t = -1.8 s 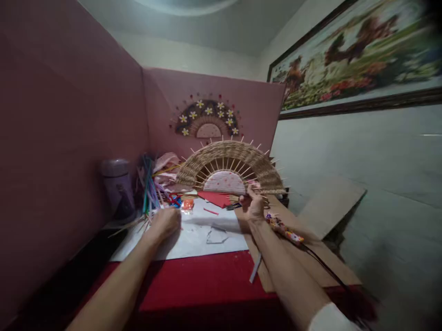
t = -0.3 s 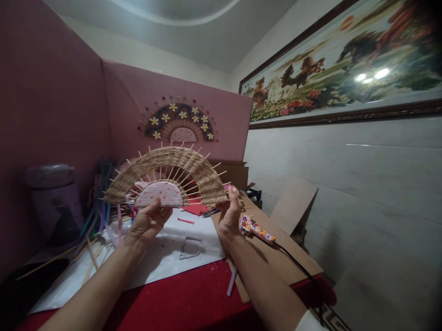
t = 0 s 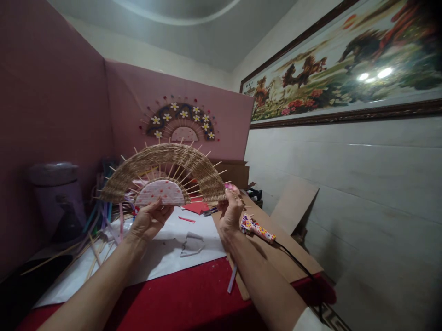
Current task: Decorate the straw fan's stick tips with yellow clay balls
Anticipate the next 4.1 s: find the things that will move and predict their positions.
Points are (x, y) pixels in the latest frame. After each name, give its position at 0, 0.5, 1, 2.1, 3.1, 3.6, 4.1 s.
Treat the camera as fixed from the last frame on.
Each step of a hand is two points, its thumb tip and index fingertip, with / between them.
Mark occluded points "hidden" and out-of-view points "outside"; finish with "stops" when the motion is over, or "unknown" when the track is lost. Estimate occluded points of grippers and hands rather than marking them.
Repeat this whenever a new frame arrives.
right hand: (228, 189)/(227, 196) (232, 188)/(225, 194) (227, 188)/(226, 192) (243, 189)/(227, 187) unknown

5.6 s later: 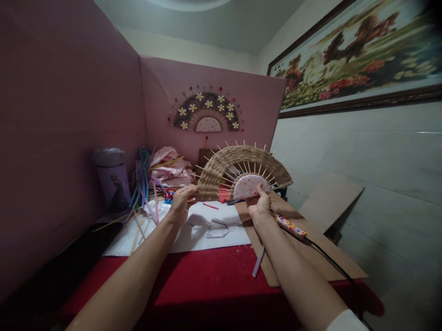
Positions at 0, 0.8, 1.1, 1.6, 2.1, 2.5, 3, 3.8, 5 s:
left hand: (198, 189)/(198, 189) (198, 187)/(200, 188) (196, 187)/(199, 188) (196, 188)/(198, 187) (198, 189)/(198, 189) (200, 192)/(198, 191) (200, 192)/(198, 191) (203, 190)/(203, 193) (210, 195)/(214, 193)

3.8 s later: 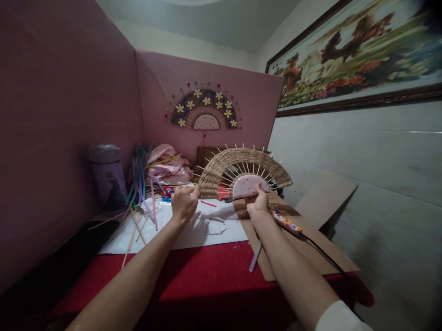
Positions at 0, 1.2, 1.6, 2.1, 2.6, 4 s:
left hand: (201, 187)/(200, 190) (208, 193)/(211, 190) (200, 183)/(201, 181) (188, 181)/(186, 185) (200, 187)/(197, 185) (200, 193)/(205, 191)

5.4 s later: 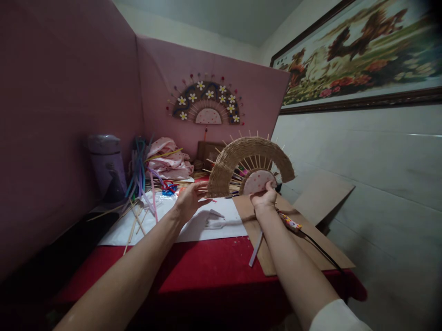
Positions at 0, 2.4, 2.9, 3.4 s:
left hand: (204, 184)/(211, 185) (214, 201)/(212, 194) (201, 182)/(198, 188) (203, 198)/(201, 194)

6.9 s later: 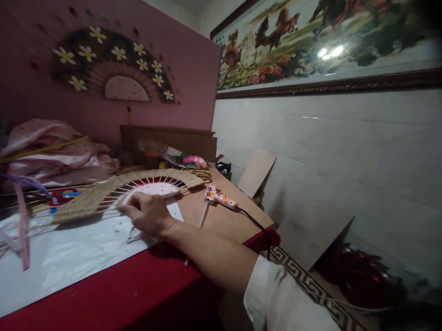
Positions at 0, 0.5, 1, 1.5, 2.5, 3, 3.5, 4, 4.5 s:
right hand: (118, 208)/(127, 212) (157, 197)/(150, 198) (157, 191)/(157, 191) (160, 174)/(158, 184) (170, 126)/(175, 125) (166, 141)/(174, 130) (177, 139)/(186, 139) (180, 149)/(188, 146) (181, 151)/(190, 148)

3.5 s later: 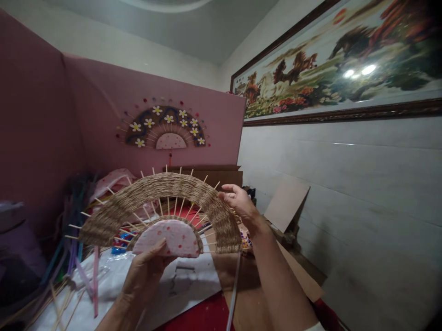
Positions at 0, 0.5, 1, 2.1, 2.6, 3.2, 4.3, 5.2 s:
left hand: (168, 242)/(165, 224) (169, 243)/(167, 227) (171, 245)/(170, 231) (178, 247)/(177, 231) stops
right hand: (218, 193)/(222, 188) (219, 201)/(223, 192) (220, 202)/(225, 195) (221, 201)/(225, 195) (221, 202)/(220, 195) (221, 205)/(218, 195) (220, 210)/(216, 198) (213, 207)/(210, 203)

